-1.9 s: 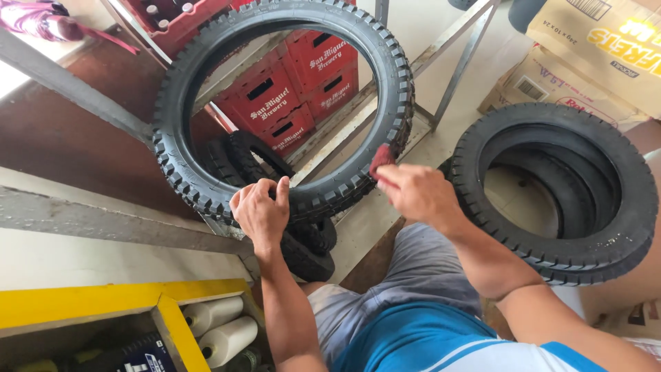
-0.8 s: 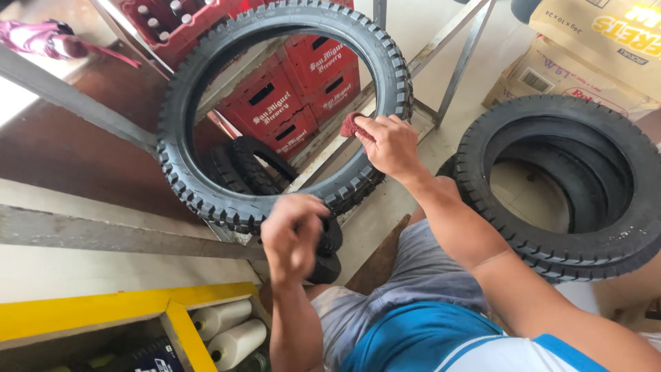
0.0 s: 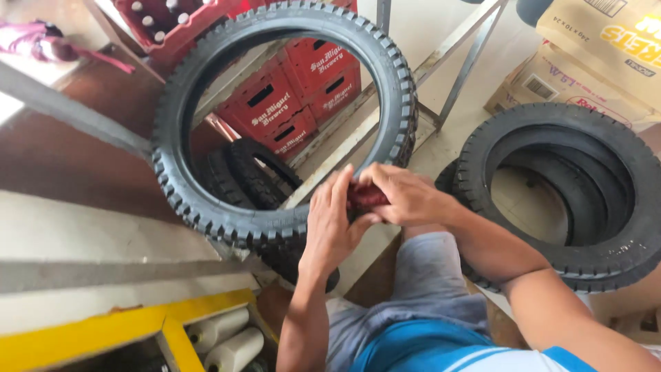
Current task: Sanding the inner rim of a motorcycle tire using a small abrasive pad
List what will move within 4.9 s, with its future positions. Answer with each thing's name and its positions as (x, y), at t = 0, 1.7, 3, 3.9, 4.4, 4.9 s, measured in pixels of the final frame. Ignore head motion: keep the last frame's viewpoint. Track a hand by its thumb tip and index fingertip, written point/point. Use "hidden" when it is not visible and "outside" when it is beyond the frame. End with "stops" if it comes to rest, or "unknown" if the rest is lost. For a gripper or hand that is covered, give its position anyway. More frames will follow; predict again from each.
black knobby motorcycle tire: (284, 122) (293, 88) (290, 130) (284, 133) (285, 133) (290, 132)
dark red abrasive pad: (364, 195) (373, 171) (386, 182) (385, 183) (406, 147) (381, 202)
left hand: (380, 219)/(349, 169) (346, 173)/(344, 173) (298, 205)/(285, 211) (293, 207)/(283, 218) stops
right hand: (370, 213)/(363, 185) (392, 50)/(390, 57) (395, 189)/(398, 176) (391, 189)/(402, 188) (404, 164)/(416, 164) (397, 203)/(396, 196)

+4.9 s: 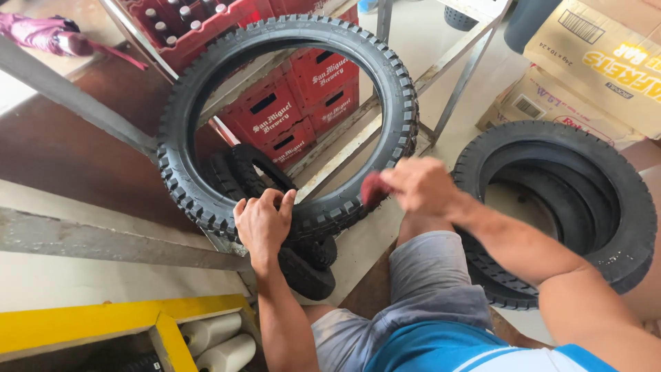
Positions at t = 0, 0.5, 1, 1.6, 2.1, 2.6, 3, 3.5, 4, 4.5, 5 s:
black knobby motorcycle tire: (288, 124) (289, 124) (293, 130) (294, 131) (290, 133) (292, 130) (291, 133) (281, 144) (282, 133) (285, 138) (297, 134)
dark red abrasive pad: (374, 189) (400, 132) (349, 196) (380, 166) (358, 189) (381, 164) (344, 218) (398, 121) (309, 223) (453, 108) (302, 288)
right hand: (389, 190)/(388, 184) (394, 149)/(408, 148) (365, 208)/(370, 202) (373, 182)/(387, 180) (374, 199)/(377, 193) (376, 181)/(391, 179) (369, 227)/(359, 212) (398, 125)/(417, 129) (318, 239)/(322, 231) (453, 116)/(469, 115) (306, 297)/(312, 286)

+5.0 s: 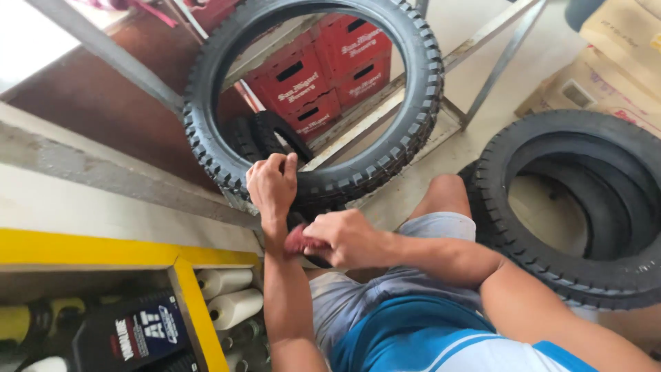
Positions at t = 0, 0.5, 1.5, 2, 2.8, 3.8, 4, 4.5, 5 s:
black knobby motorcycle tire: (313, 95) (317, 89) (324, 83) (331, 83) (324, 87) (329, 89) (327, 90) (326, 82) (329, 78)
dark red abrasive pad: (299, 242) (288, 226) hidden hidden (230, 134) hidden hidden outside (428, 33)
left hand: (293, 155)/(286, 163) (280, 232)/(272, 215) (363, 161)/(362, 148) (369, 147)/(365, 138) (243, 139)/(231, 138) (211, 48)/(205, 51) (227, 22)/(222, 25) outside (432, 40)/(433, 31)
right hand: (301, 250)/(308, 242) (320, 262)/(308, 242) (399, 62)/(418, 40) (406, 54)/(423, 36) (407, 61)/(419, 41) (408, 61)/(425, 31) (411, 56)/(425, 32) (411, 51)/(425, 28) (448, 15)/(451, 9)

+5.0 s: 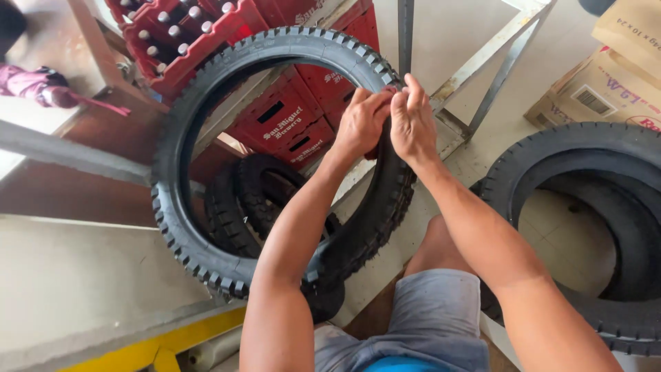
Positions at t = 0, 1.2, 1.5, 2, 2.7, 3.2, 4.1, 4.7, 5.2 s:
black knobby motorcycle tire: (284, 162) (257, 187) (257, 187) (250, 189) (259, 183) stops
dark red abrasive pad: (387, 99) (276, 347) (275, 315) (346, 213) (275, 286) (276, 323) (312, 338) (302, 355) (166, 312)
left hand: (393, 107)/(393, 95) (275, 358)/(252, 323) (300, 344)/(270, 316) (251, 259)/(243, 245) (257, 258)/(252, 248) (275, 321)/(270, 304) (270, 339)/(285, 325) (294, 347)/(297, 333) (188, 337)/(179, 293)
right hand: (400, 93)/(408, 76) (305, 248)/(304, 226) (270, 344)/(264, 295) (331, 225)/(343, 200) (269, 288)/(267, 263) (261, 308)/(257, 286) (369, 355)/(358, 343) outside/(328, 364) (160, 306)/(164, 317)

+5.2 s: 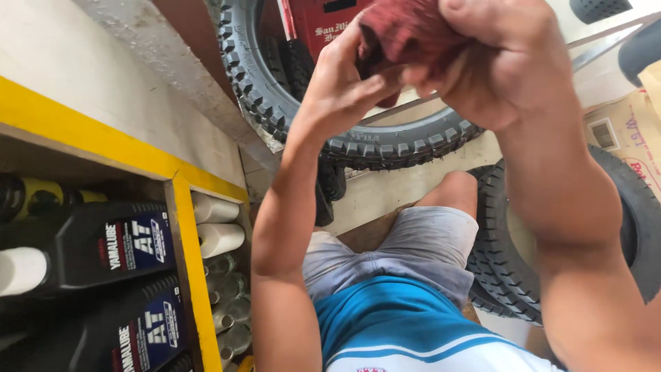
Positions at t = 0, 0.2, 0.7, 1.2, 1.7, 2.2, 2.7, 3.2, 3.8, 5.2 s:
black knobby motorcycle tire: (356, 46) (356, 46) (356, 46) (356, 46) (356, 46) (356, 46) (356, 46) (356, 46) (365, 39) (361, 30)
dark red abrasive pad: (411, 36) (423, 47) (540, 208) (431, 145) (453, 162) (456, 204) (440, 220) (454, 226) (500, 85) outside
left hand: (420, 72)/(407, 34) (377, 62)/(394, 26) (447, 193)/(498, 161) (399, 124)/(422, 97) (437, 154)/(477, 136) (437, 186)/(488, 177) (444, 199)/(446, 183) (466, 213)/(468, 197) (359, 101)/(350, 94) (342, 92)/(334, 87)
right hand: (449, 5)/(411, 38) (459, 39)/(421, 33) (615, 238)/(573, 188) (464, 178)/(451, 146) (472, 184)/(491, 116) (430, 209)/(431, 164) (434, 227)/(425, 181) (468, 234)/(422, 199) (493, 94)/(498, 68) (562, 2)/(545, 4)

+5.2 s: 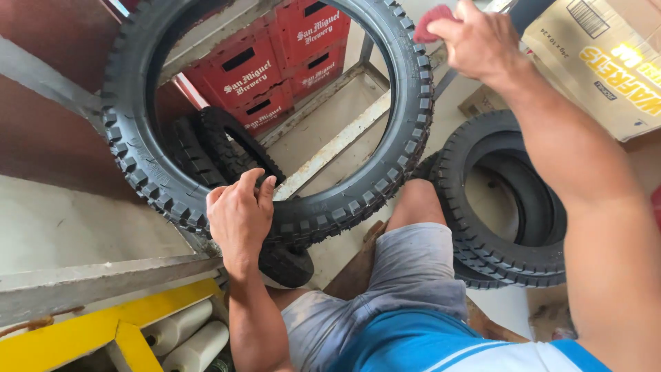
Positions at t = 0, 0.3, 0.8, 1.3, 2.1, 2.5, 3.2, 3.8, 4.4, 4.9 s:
black knobby motorcycle tire: (268, 95) (272, 94) (274, 95) (275, 95) (278, 96) (293, 94) (299, 93) (299, 109) stops
dark red abrasive pad: (432, 24) (415, 41) (429, 25) (423, 31) (428, 60) (435, 57) (445, 66) (428, 104) (439, 116) (422, 200)
right hand: (447, 29)/(432, 33) (429, 63)/(420, 59) (441, 37)/(424, 29) (435, 34)/(418, 35) (423, 74)/(425, 60) (426, 73)/(425, 60) (444, 76)/(437, 72) (426, 118)/(435, 94) (442, 126)/(444, 114) (424, 214)/(423, 198)

